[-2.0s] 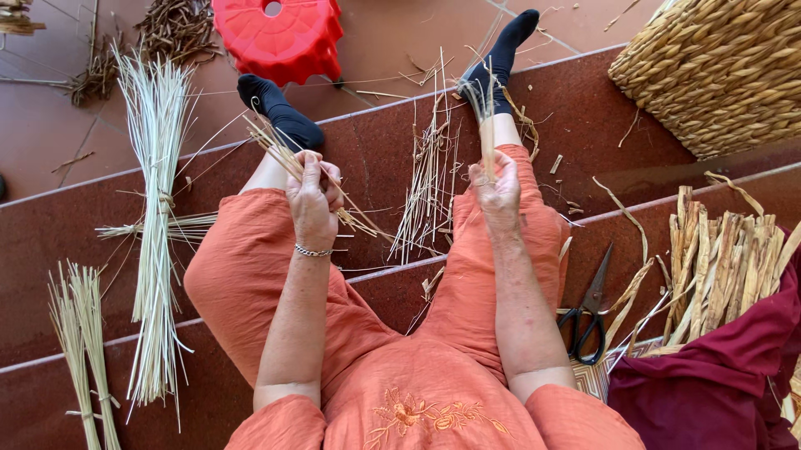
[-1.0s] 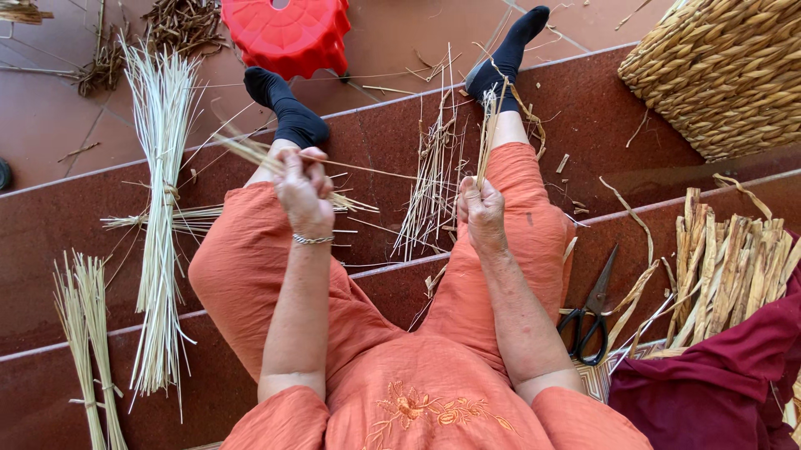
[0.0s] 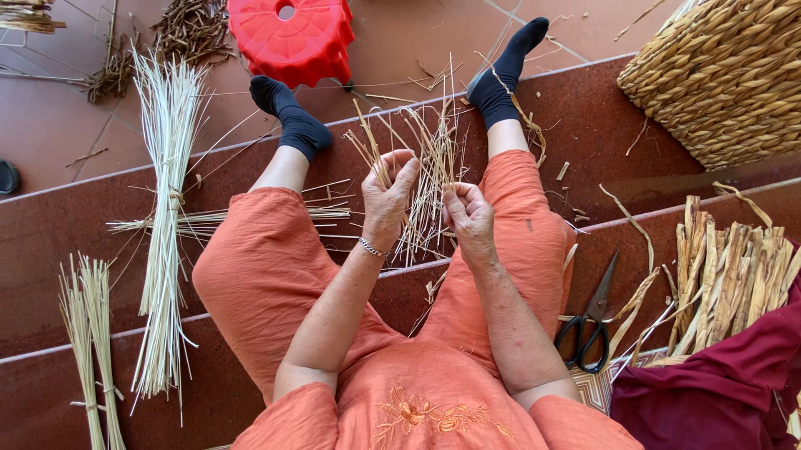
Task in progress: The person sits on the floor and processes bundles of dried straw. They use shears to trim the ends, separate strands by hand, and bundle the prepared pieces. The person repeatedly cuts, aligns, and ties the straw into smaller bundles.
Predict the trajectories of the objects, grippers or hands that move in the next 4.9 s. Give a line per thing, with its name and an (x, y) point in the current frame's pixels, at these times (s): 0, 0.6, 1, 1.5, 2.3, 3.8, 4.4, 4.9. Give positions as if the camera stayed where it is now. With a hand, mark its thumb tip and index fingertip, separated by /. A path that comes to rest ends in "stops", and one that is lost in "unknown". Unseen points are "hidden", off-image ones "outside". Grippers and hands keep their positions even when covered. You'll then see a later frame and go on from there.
small bundle of short straws: (380, 169) (312, 172) (356, 165) (360, 166) (387, 163) (370, 175) (339, 178) (383, 167)
thin bunch of frayed straws: (447, 160) (472, 153) (452, 159) (455, 157) (440, 165) (458, 152) (501, 144) (479, 149)
left hand: (413, 162)/(411, 156) (303, 144)/(314, 150) (371, 154)/(381, 156) (375, 149)/(378, 160) (417, 154)/(418, 148) (397, 164)/(400, 163) (361, 162)/(365, 174) (410, 158)/(416, 154)
right hand: (447, 191)/(445, 191) (471, 177)/(468, 182) (450, 194)/(455, 193) (457, 190)/(454, 197) (447, 200)/(440, 203) (454, 188)/(450, 189) (488, 180)/(484, 181) (470, 187)/(465, 187)

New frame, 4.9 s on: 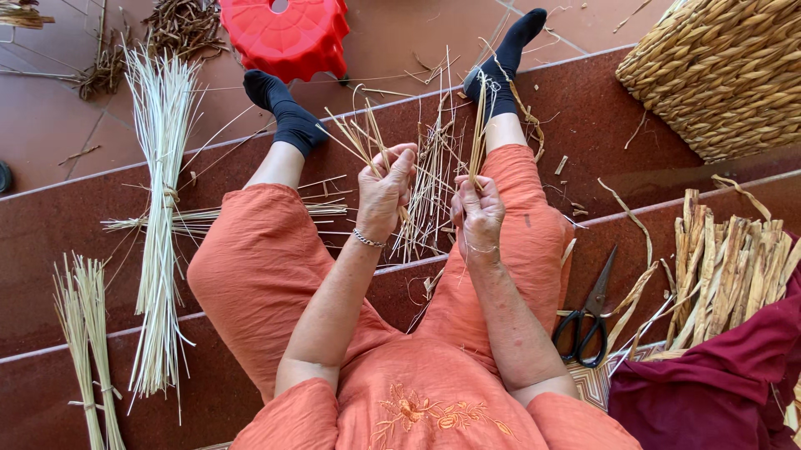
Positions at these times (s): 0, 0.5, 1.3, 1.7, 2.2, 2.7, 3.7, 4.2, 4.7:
small bundle of short straws: (379, 162) (393, 192) (382, 157) (395, 155) (382, 155) (355, 156) (409, 157) (396, 145) (345, 137)
thin bunch of frayed straws: (477, 144) (477, 142) (452, 145) (437, 158) (462, 176) (504, 167) (460, 165) (454, 187) (576, 115)
left hand: (406, 154)/(412, 149) (407, 172)/(413, 153) (411, 150)/(416, 153) (427, 153)/(429, 151) (407, 148)/(408, 153) (363, 138)/(368, 143) (441, 157)/(442, 148) (434, 138)/(437, 141) (349, 105)/(358, 103)
right hand: (468, 183)/(462, 182) (472, 180)/(465, 182) (457, 187)/(452, 180) (452, 188)/(441, 186) (475, 179)/(466, 182) (505, 173)/(497, 171) (468, 183)/(466, 174) (448, 193)/(444, 183) (575, 125)/(571, 124)

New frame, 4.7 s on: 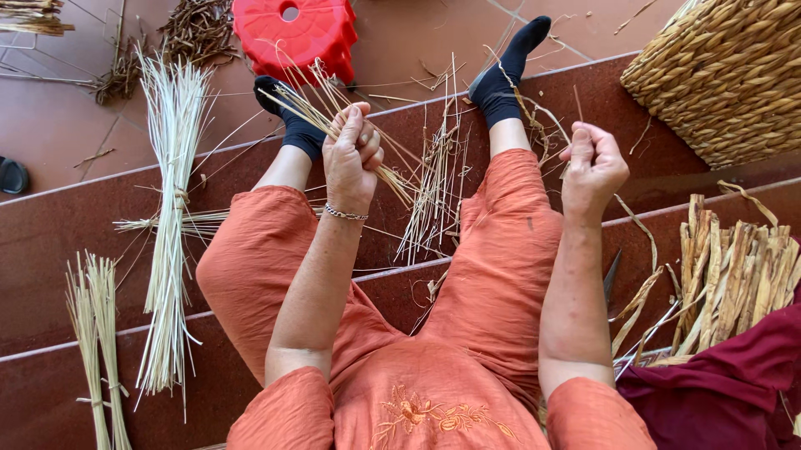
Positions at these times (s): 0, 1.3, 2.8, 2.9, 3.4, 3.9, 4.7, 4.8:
small bundle of short straws: (350, 140) (388, 159) (390, 167) (389, 167) (375, 168) (374, 165) (402, 145) (408, 151)
left hand: (355, 109)/(364, 106) (390, 136)/(405, 136) (387, 142)/(401, 151) (387, 143)/(401, 152) (366, 142)/(378, 147) (365, 137)/(377, 139) (427, 155)/(436, 153) (434, 162)/(448, 158)
right hand: (578, 129)/(574, 128) (451, 192)/(452, 177) (446, 206)/(439, 191) (440, 212)/(435, 198) (500, 176)/(494, 182) (583, 157)/(611, 146) (491, 179)/(448, 168) (488, 182)/(448, 170)

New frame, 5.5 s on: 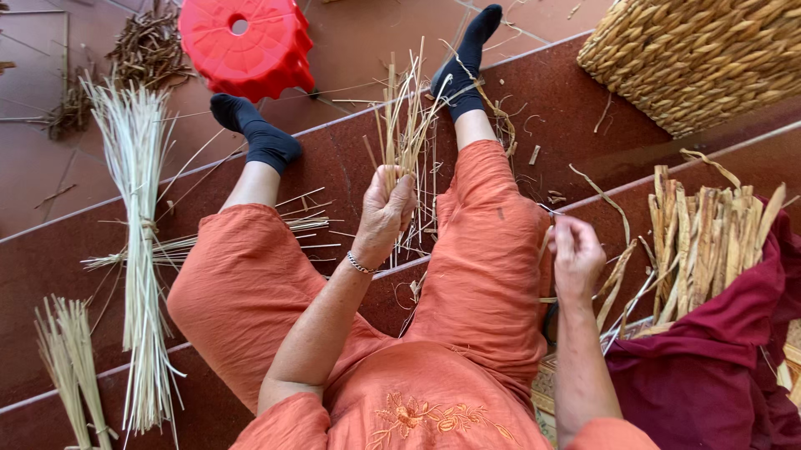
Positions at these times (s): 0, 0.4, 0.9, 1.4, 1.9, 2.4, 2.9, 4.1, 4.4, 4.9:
black-handled shears: (551, 320) (551, 320) (598, 290) (611, 286) (507, 230) (503, 222) (528, 218) (501, 241) (493, 243) (503, 250)
small bundle of short straws: (396, 156) (384, 152) (389, 149) (393, 161) (382, 167) (389, 167) (386, 171) (379, 174) stops
left hand: (407, 178)/(410, 182) (399, 179)/(400, 184) (402, 179)/(411, 180) (409, 184)/(412, 185) (400, 190)/(401, 189) (406, 195)/(406, 189) stops
right hand: (559, 225)/(556, 220) (563, 304)/(574, 302) (560, 319)/(582, 304) (606, 316)/(591, 286) (485, 271)/(496, 212) (489, 253)/(489, 214) (515, 260)/(492, 209) (487, 281)/(485, 227) (472, 278)/(477, 231) (479, 280)/(484, 230)

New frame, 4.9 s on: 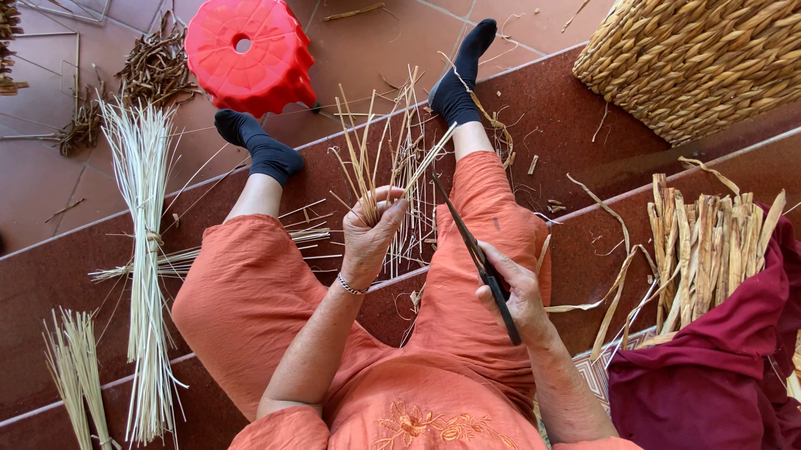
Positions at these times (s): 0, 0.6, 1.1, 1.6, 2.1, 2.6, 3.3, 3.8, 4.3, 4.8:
black-handled shears: (482, 262) (470, 259) (539, 146) (540, 141) (618, 121) (610, 122) (451, 201) (471, 200) (461, 200) (471, 215)
small bundle of short straws: (374, 183) (376, 183) (391, 195) (392, 190) (364, 170) (383, 173) (392, 172) (381, 174) (377, 177) (370, 177)
left hand: (402, 205)/(400, 191) (405, 207)/(402, 195) (419, 220)/(425, 218) (419, 218)/(423, 212) (379, 191)/(394, 197) (391, 195)/(412, 195) (392, 194)/(416, 195) (394, 198)/(404, 197) (393, 198)/(407, 199) (387, 195)/(399, 193)
right hand: (475, 290)/(480, 240) (468, 289)/(474, 239) (480, 180)/(513, 138) (480, 173)/(511, 137) (554, 132)/(594, 108) (571, 150)/(605, 121) (440, 232)/(453, 185) (457, 237)/(479, 191) (444, 240)/(472, 192) (464, 246)/(474, 203)

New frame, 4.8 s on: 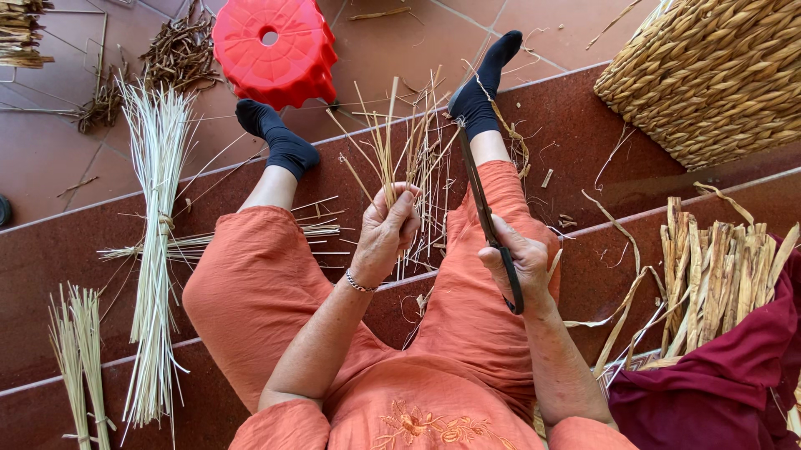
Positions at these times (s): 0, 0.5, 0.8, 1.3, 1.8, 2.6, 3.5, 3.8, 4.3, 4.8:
black-handled shears: (488, 222) (492, 224) (495, 216) (509, 214) (582, 250) (585, 305) stops
small bundle of short straws: (390, 177) (383, 179) (385, 180) (392, 179) (384, 173) (331, 168) (350, 172) stops
loose bunch of straws with husks: (424, 200) (424, 200) (424, 200) (424, 200) (424, 200) (424, 200) (424, 200) (424, 200) (393, 101) (404, 91)
left hand: (407, 196)/(417, 196) (410, 202)/(413, 198) (413, 204)/(415, 199) (413, 201)/(423, 199) (385, 193)/(407, 181) (343, 175)/(356, 177) (357, 182)/(342, 172) (387, 180)/(393, 181) (408, 206)/(413, 196) (439, 199)/(437, 182)
right hand: (479, 253)/(492, 211) (485, 255)/(493, 209) (490, 247)/(499, 206) (505, 242)/(499, 212) (556, 268)/(587, 254) (580, 297)/(592, 291) (430, 173)/(430, 178) (431, 173)/(427, 176) (427, 170)/(435, 174) (412, 171)/(422, 177)

